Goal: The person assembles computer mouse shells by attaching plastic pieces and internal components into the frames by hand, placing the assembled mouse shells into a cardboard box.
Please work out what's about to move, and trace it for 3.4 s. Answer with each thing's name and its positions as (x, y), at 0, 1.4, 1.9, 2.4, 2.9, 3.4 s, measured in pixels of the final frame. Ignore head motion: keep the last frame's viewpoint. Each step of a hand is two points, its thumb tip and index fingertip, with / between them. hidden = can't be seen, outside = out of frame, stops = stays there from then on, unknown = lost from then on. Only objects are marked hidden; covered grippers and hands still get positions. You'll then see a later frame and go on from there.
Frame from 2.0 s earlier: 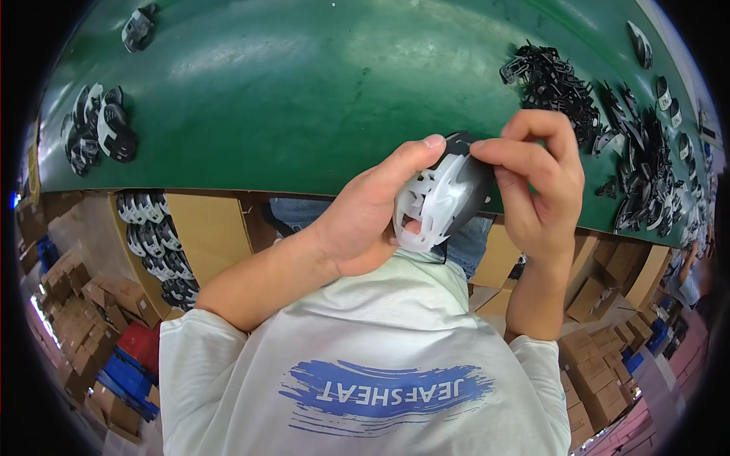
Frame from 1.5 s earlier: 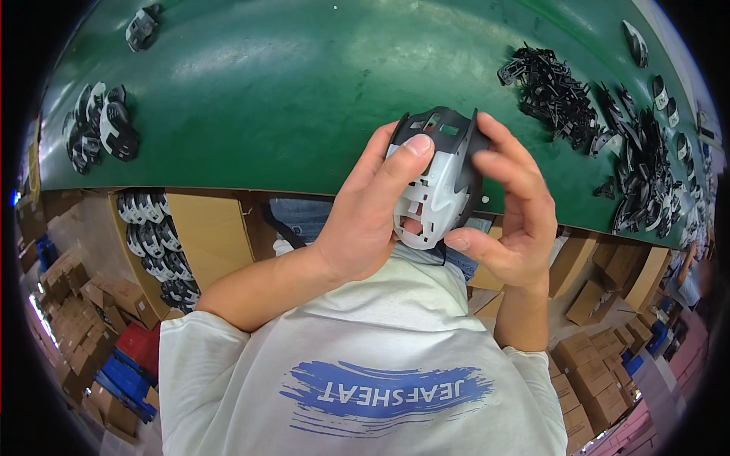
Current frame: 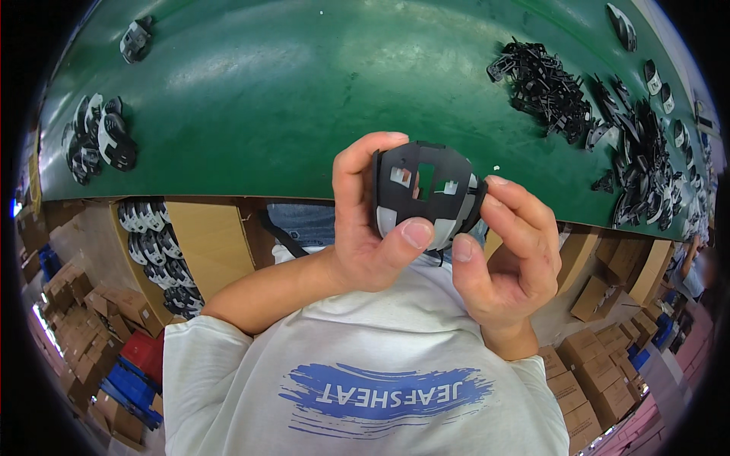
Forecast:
black and white mouse shell: (427, 196) (456, 219) (456, 250) (457, 316) (460, 309) (460, 273)
left hand: (428, 226)/(387, 128) (441, 221)/(441, 159) (452, 309)/(455, 183) (437, 314)/(481, 254) (444, 315)/(472, 247) (446, 316)/(467, 211)
right hand: (453, 231)/(485, 198) (499, 263)/(451, 146) (447, 318)/(467, 200) (424, 344)/(454, 280) (452, 340)/(470, 276) (483, 307)/(500, 238)

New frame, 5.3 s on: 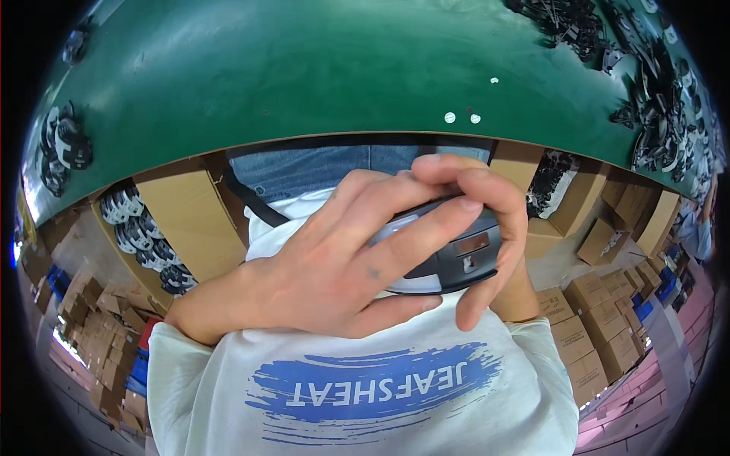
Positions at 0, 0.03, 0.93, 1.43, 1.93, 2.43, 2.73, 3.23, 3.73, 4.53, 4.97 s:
black and white mouse shell: (445, 249) (444, 249) (417, 222) (387, 218) (373, 175) (384, 162) (396, 147) (405, 181) (405, 169) (390, 94) (316, 97)
left hand: (427, 293)/(469, 203) (423, 299)/(467, 206) (429, 285)/(417, 123) (412, 308)/(362, 104) (363, 246)/(349, 71) (363, 254)/(323, 100) (332, 267)/(328, 78) (390, 238)/(379, 82) (380, 245)/(370, 94) (300, 112)/(410, 57) (224, 85)/(347, 48)
right hand: (446, 328)/(463, 164) (452, 331)/(462, 161) (419, 290)/(442, 139) (403, 290)/(420, 124) (361, 220)/(494, 132) (367, 238)/(553, 92) (379, 233)/(472, 40) (384, 260)/(432, 71) (383, 251)/(397, 71) (333, 190)/outside (356, 157)/(381, 14)

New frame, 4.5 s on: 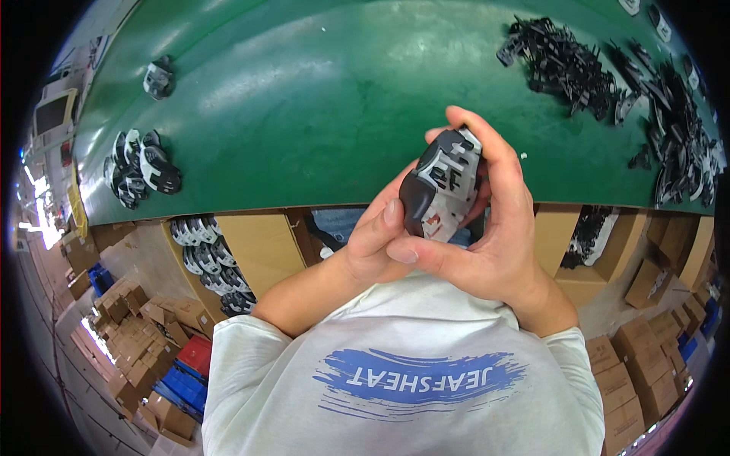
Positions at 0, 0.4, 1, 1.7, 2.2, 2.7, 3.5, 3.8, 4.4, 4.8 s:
black and white mouse shell: (441, 186) (392, 182) (278, 221) (319, 185) (309, 179) (261, 233) (226, 251) (205, 268) hidden hidden
black and white mouse shell: (159, 78) (159, 78) (159, 78) (159, 78) (159, 78) (159, 78) (159, 78) (159, 78) (154, 79) (158, 98)
left hand: (391, 204)/(455, 149) (325, 166)/(412, 144) (218, 228)/(283, 177) (235, 192)/(329, 146) (220, 196)/(313, 145) (229, 244)/(257, 209) (229, 250)/(218, 255) (211, 265)/(197, 269) (160, 75)/(145, 72) (162, 100)/(149, 86)
right hand: (405, 248)/(457, 112) (419, 225)/(433, 119) (290, 245)/(274, 136) (327, 213)/(326, 108) (335, 221)/(322, 79) (286, 225)/(281, 163) (325, 198)/(321, 132) (346, 213)/(315, 153) (392, 192)/(372, 150) (390, 192)/(368, 154)

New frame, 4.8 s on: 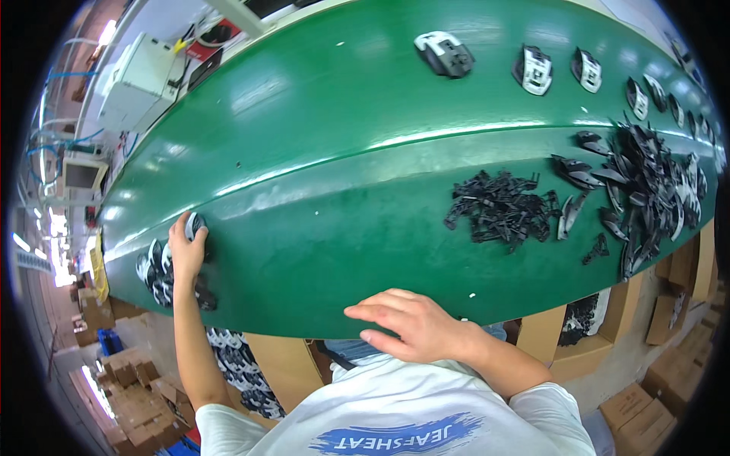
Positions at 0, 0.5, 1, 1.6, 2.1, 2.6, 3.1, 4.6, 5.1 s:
black and white mouse shell: (445, 54) (443, 56) (410, 141) (401, 310) (398, 334) (395, 323) (379, 291) (410, 295) (409, 300)
small black plastic insert: hidden hidden hidden hidden hidden hidden hidden (418, 301) (400, 311)
left hand: (199, 230)/(186, 213) (454, 29)/(401, 16) (409, 121)/(403, 92) (365, 292)/(362, 249) (353, 320)/(366, 277) (351, 307)/(361, 261) (339, 286)/(379, 267) (365, 293)/(412, 271) (367, 306)/(403, 264)
right hand: (370, 334)/(353, 310) (362, 334)/(347, 310) (397, 314)/(387, 299) (400, 371)/(476, 260) (379, 378)/(403, 328) (381, 362)/(408, 321) (422, 326)/(411, 314) (421, 324)/(430, 319) (410, 327)/(414, 332)

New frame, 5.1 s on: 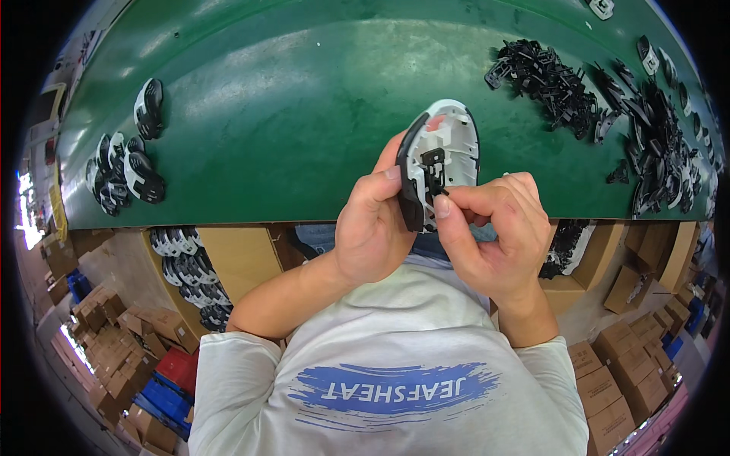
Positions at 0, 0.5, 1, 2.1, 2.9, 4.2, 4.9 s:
black and white mouse shell: (439, 163) (437, 167) (413, 156) (433, 180) (444, 183) (467, 188) (428, 159)
small black plastic insert: (433, 173) (427, 175) (409, 160) (433, 179) (441, 178) (460, 189) (416, 151)
left hand: (387, 160)/(431, 118) (391, 171)/(439, 127) (358, 180)/(389, 113) (417, 201)/(414, 171) (426, 200)/(420, 168) (448, 248)/(451, 146) (363, 149)/(413, 116)
right hand: (443, 200)/(454, 203) (441, 213)/(453, 196) (441, 205)/(446, 142) (440, 209)/(470, 136) (445, 199)/(457, 154) (461, 221)/(458, 153) (426, 240)/(441, 193)

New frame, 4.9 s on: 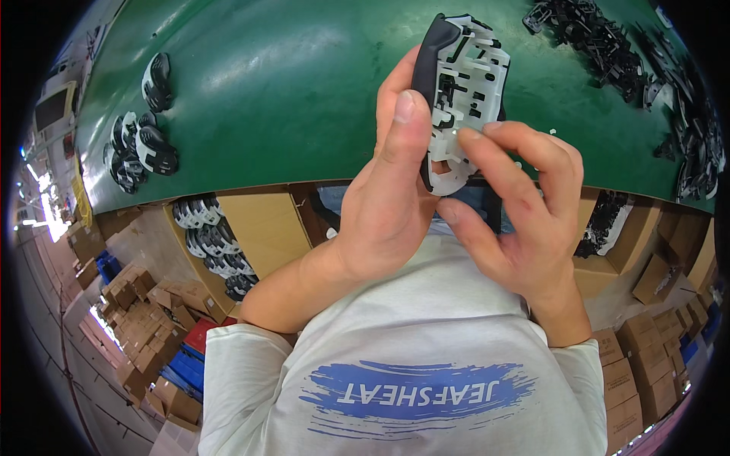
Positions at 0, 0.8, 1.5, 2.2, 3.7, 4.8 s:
black and white mouse shell: (461, 100) (442, 100) (222, 214) (239, 233) hidden hidden
black and white mouse shell: hidden hidden outside outside (352, 36) (413, 82)
left hand: (379, 83)/(441, 55) (410, 128)/(423, 68) (216, 232)/(208, 185) (248, 238)/(227, 233) (280, 40)/(358, 16) (358, 74)/(427, 52)
right hand: (461, 201)/(478, 142) (445, 208)/(433, 152) (403, 233)/(355, 169) (411, 157)/(385, 121) (543, 73)/(562, 59) (518, 114)/(527, 100)

